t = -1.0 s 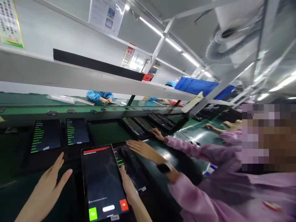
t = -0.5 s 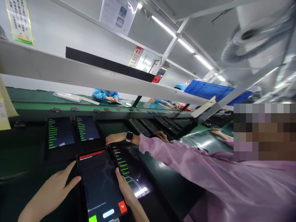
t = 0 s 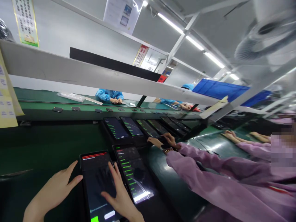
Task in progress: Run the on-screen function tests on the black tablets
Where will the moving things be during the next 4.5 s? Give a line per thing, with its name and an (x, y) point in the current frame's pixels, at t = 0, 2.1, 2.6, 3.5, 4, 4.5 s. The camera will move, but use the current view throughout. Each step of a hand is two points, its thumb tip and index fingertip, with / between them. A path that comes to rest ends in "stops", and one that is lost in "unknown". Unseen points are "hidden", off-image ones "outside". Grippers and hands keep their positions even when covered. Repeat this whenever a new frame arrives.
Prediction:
left hand: (81, 174)/(76, 161) outside (7, 205)/(4, 189) (55, 180)/(52, 167) (18, 192)/(9, 175) outside

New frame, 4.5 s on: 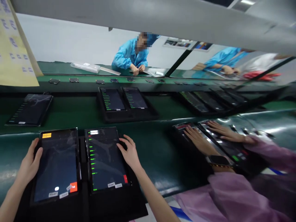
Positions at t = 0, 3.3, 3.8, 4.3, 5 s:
black tablet with three white stickers: (56, 165) hidden (57, 171) (69, 164) (69, 164)
black tablet with two white stickers: (107, 158) (189, 194) (110, 161) (111, 152) (111, 152)
right hand: (119, 142)/(119, 139) (173, 192)/(163, 193) (121, 131)/(118, 133) (120, 181)/(114, 179) (116, 186)/(110, 186)

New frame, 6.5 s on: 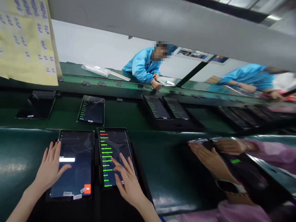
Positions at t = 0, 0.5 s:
left hand: (69, 162)/(59, 141) (65, 158)/(57, 142)

